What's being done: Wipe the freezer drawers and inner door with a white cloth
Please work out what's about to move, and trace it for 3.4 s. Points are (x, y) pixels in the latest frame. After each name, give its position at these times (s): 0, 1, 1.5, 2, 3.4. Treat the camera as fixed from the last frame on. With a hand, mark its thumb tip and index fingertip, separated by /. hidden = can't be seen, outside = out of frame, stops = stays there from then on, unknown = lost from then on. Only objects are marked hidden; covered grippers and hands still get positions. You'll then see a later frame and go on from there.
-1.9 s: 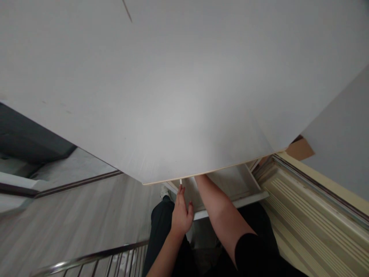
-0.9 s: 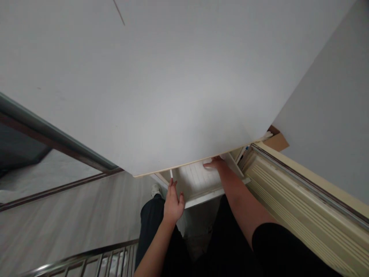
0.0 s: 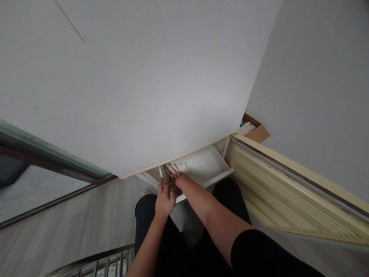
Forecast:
white cloth: hidden (198, 170) (183, 191) (207, 157) (168, 198)
left hand: (172, 189)/(172, 186) (172, 189)/(173, 187) (172, 189)/(173, 188) (173, 190)/(174, 188) (157, 195)/(160, 193)

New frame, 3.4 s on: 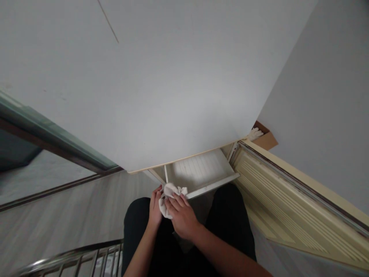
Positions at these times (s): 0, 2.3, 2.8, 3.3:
white cloth: (171, 196) (157, 180) (164, 198) (171, 218)
left hand: (161, 192)/(163, 190) (162, 212)/(156, 206) (155, 221)/(148, 214) (153, 214)/(151, 207)
right hand: (169, 215)/(164, 201) (158, 198)/(155, 187) unknown

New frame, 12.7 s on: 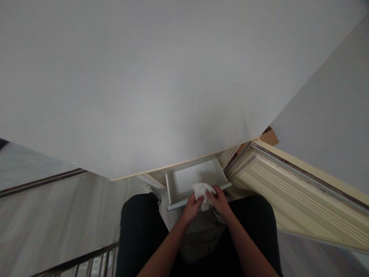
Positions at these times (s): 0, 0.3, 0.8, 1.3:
white cloth: (204, 194) (210, 194) (216, 203) (211, 197)
right hand: (206, 194)/(207, 190) (222, 195)/(220, 194) (232, 193)/(226, 197) unknown

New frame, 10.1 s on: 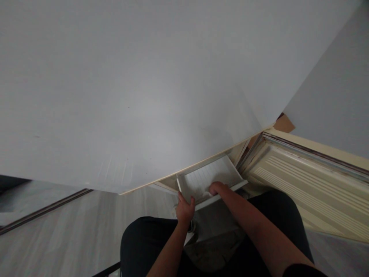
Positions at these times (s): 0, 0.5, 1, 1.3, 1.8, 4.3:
white cloth: hidden (226, 181) (227, 181) (228, 182) (226, 173) (224, 162)

